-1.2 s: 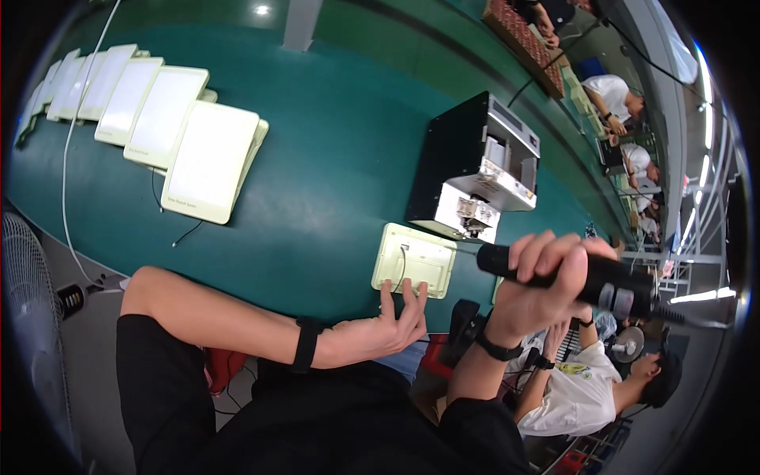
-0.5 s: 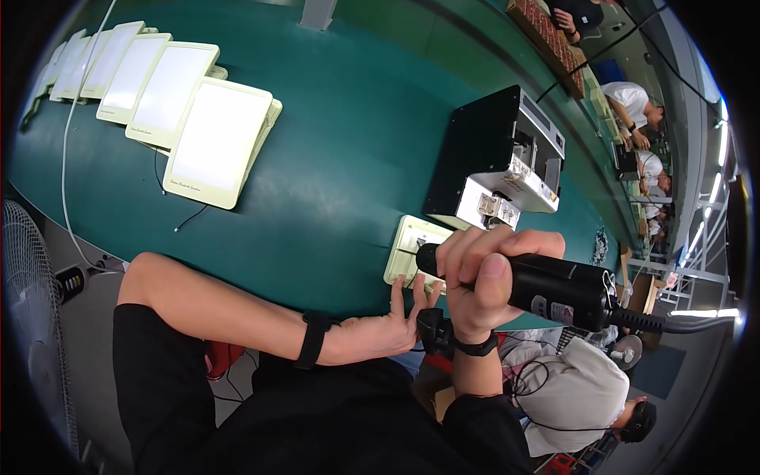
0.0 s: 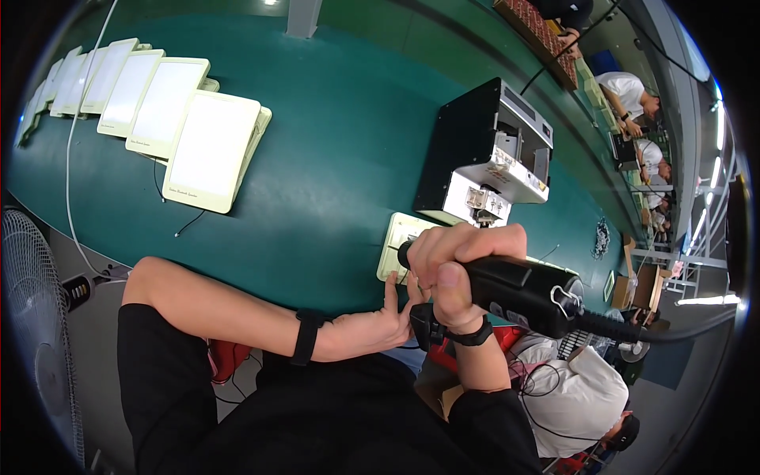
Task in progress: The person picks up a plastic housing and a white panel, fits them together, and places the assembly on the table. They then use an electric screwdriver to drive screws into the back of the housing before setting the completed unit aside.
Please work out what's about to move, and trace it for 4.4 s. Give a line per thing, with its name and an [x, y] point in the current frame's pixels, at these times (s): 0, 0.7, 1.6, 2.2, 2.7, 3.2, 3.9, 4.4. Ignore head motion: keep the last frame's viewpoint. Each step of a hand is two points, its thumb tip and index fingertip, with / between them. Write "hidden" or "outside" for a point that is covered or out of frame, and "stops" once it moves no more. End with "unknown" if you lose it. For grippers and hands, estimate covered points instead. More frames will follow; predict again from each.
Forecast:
black electric screwdriver: [503, 285] [589, 283] [536, 340] [601, 250] [531, 343] [507, 336] [541, 383] [571, 422]
pale green plastic housing with wire: [413, 247] [442, 260] [464, 257] [460, 269] [430, 263] [422, 261] [297, 279] [444, 290]
left hand: [394, 315]/[392, 293] [382, 284]/[420, 254] [370, 274]/[419, 254] [386, 269]/[406, 258] [387, 252]/[400, 241] [380, 262]/[404, 243] [307, 267]/[300, 211] [467, 325]/[497, 298]
right hand: [441, 269]/[472, 243] [588, 266]/[598, 253] [513, 324]/[524, 310] [602, 221]/[611, 212] [519, 338]/[533, 313] [478, 329]/[499, 306] [521, 403]/[526, 369] [554, 438]/[567, 419]

